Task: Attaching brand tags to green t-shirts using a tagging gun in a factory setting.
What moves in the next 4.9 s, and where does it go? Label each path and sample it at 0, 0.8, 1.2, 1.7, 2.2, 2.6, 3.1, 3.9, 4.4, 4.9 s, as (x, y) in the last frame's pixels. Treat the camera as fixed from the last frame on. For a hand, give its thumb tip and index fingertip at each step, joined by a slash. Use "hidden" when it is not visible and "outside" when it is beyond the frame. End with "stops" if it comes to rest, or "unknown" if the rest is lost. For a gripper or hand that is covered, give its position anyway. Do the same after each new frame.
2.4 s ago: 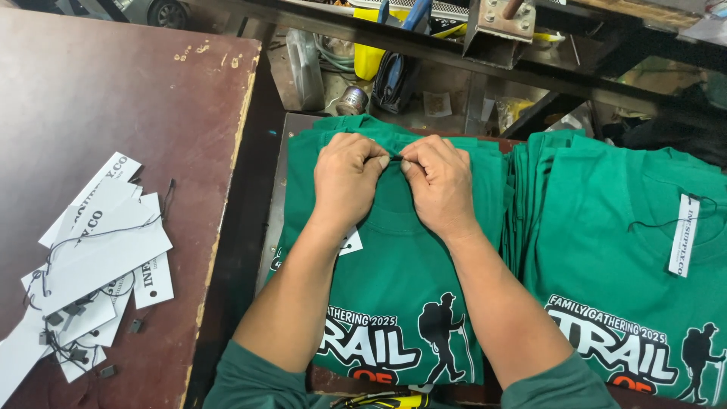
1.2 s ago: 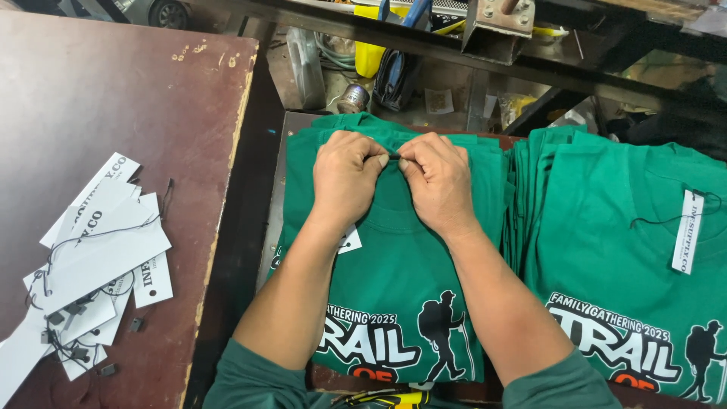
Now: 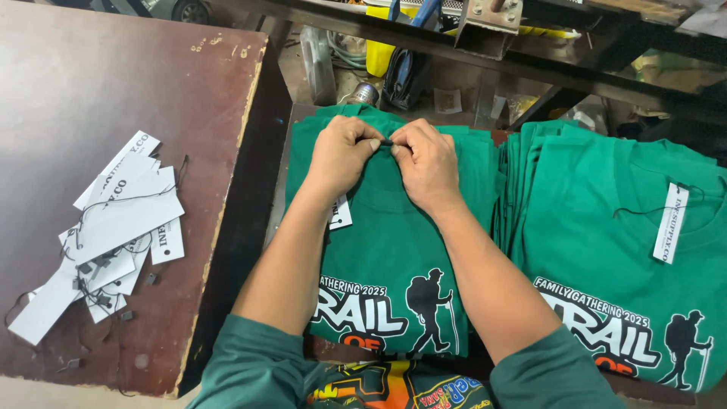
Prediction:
left hand: (378, 142)/(382, 139) (378, 144)/(383, 136) (375, 143)/(379, 138) (377, 131)/(378, 134) (366, 127)/(369, 131) (369, 125)/(366, 136) (370, 130)/(364, 143) (384, 146)/(383, 153) (374, 138)/(372, 142) (371, 135)/(367, 142)
right hand: (392, 146)/(396, 148) (395, 146)/(396, 145) (394, 146)/(396, 147) (395, 146)/(397, 145) (389, 141)/(389, 145) (385, 143)/(385, 145) (391, 139)/(390, 143) (385, 141)/(385, 145) (399, 131)/(398, 134) (384, 136)/(388, 146)

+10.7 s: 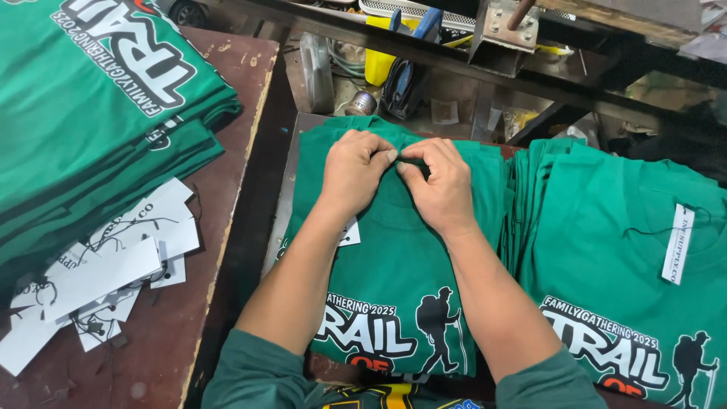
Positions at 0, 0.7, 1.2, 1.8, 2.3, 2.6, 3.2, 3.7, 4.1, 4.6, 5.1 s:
folded green printed t-shirt: (389, 252) (397, 263) (398, 258) (398, 258) (398, 258) (391, 262) (391, 266) (389, 260) (391, 254) (388, 253) (425, 242)
white brand tag with black string: (350, 231) (368, 219) (411, 190) (396, 157) (372, 161) (372, 161) (372, 161) (367, 161) (367, 159) (368, 160) (407, 163)
left hand: (390, 154)/(393, 156) (398, 117)/(415, 105) (421, 123)/(436, 110) (398, 126)/(395, 123) (467, 329)/(468, 302) (441, 400)/(475, 346) (466, 369)/(468, 336) (467, 391)/(467, 354) (415, 373)/(433, 349) (363, 362)/(395, 345) (417, 367)/(460, 340)
right hand: (399, 161)/(406, 159) (425, 168)/(427, 172) (510, 184)/(512, 190) (533, 236)/(534, 247) (522, 239)/(526, 248) (517, 277)/(515, 290) (531, 321)/(518, 293) (459, 253)/(452, 228) (452, 253)/(450, 228) (448, 251)/(444, 233) (510, 218)/(494, 197)

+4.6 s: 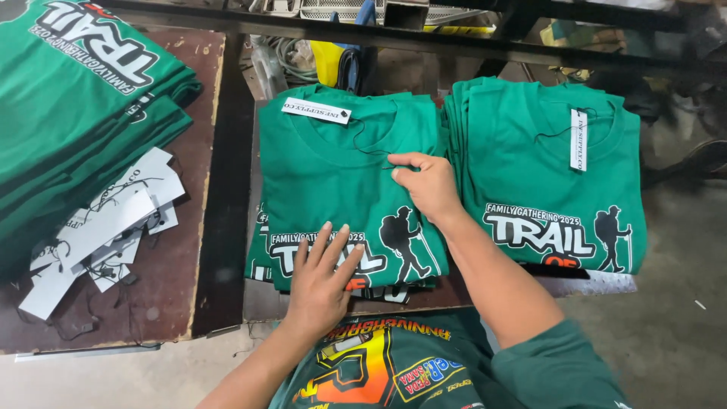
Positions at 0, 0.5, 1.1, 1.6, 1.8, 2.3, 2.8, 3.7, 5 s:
folded green printed t-shirt: (350, 191) (387, 163) (577, 173) (575, 184) (576, 187) (570, 186) (569, 184) (570, 180) (460, 169)
white brand tag with black string: (316, 111) (342, 96) (545, 103) (539, 110) (539, 110) (548, 106) (538, 99) (543, 99) (464, 130)
left hand: (341, 272)/(363, 247) (376, 245)/(404, 215) (621, 252)/(622, 202) (551, 186)/(531, 147) (550, 186)/(530, 149) (562, 150)/(565, 117) (536, 95)/(538, 88) (568, 132)/(563, 95) (108, 129)/(103, 124)
right hand: (397, 176)/(391, 162) (429, 123)/(413, 109) (608, 164)/(608, 145) (609, 167)/(609, 154) (610, 166)/(609, 154) (612, 164)/(608, 152) (611, 164)/(607, 152) (574, 153)/(593, 121) (190, 153)/(170, 137)

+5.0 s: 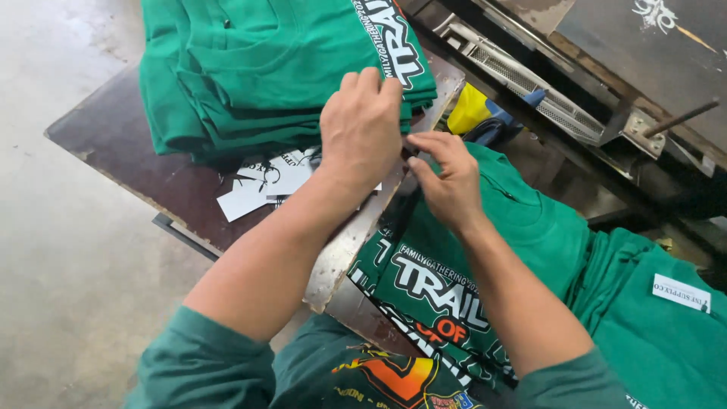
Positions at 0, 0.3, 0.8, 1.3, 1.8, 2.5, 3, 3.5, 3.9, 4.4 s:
white brand tag: hidden hidden (357, 174) (368, 165) (346, 113) (293, 164) stops
white brand tag: hidden hidden hidden hidden (316, 216) (316, 216) (316, 216) (306, 213) (324, 209) (389, 171)
left hand: (382, 109)/(386, 105) (381, 107)/(384, 105) (370, 93)/(378, 81) (343, 187)/(339, 156) (341, 163)/(325, 131) (277, 210)/(277, 200) (266, 246)/(249, 246) (265, 215)/(274, 183) (271, 194)/(272, 191) (272, 197)/(272, 193)
right hand: (411, 159)/(410, 139) (375, 159)/(378, 147) (370, 179)/(386, 174) (398, 141)/(398, 137) (396, 159)/(410, 140) (400, 157)/(396, 142) (322, 237)/(335, 197) (353, 207)/(355, 190) (359, 207)/(350, 203) (399, 176)/(398, 181)

